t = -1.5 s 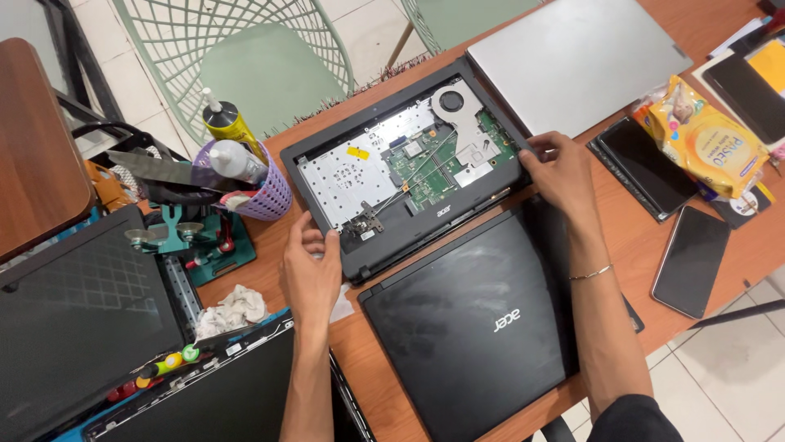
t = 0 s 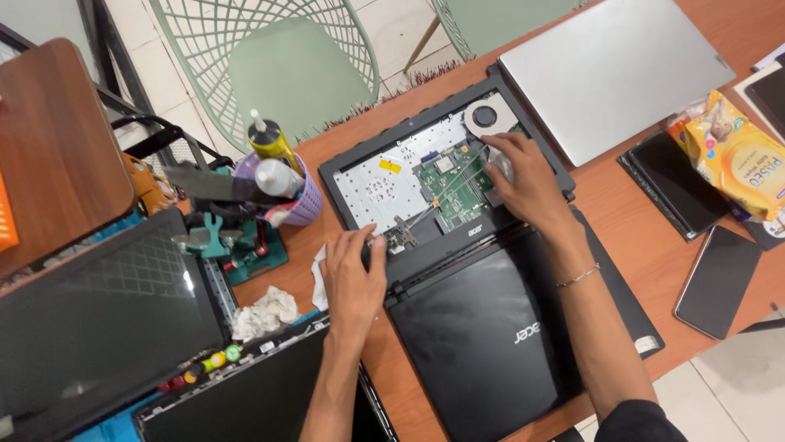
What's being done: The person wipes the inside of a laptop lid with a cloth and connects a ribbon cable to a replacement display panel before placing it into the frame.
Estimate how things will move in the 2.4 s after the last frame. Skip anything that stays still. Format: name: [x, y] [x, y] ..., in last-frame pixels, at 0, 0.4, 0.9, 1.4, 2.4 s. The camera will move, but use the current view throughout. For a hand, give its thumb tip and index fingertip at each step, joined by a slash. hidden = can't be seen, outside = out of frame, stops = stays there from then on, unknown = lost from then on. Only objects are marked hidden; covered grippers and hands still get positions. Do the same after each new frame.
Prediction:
metal laptop hinge bracket: [438, 204] [430, 190] [429, 186] [427, 199] outside
left hand: [380, 240]/[373, 227] [380, 231]/[371, 217] [368, 218]/[370, 209] [371, 252]/[365, 228] outside
right hand: [486, 167]/[483, 140] [486, 129]/[482, 114] [498, 113]/[492, 108] [506, 134]/[502, 130] [366, 387]/[361, 362]

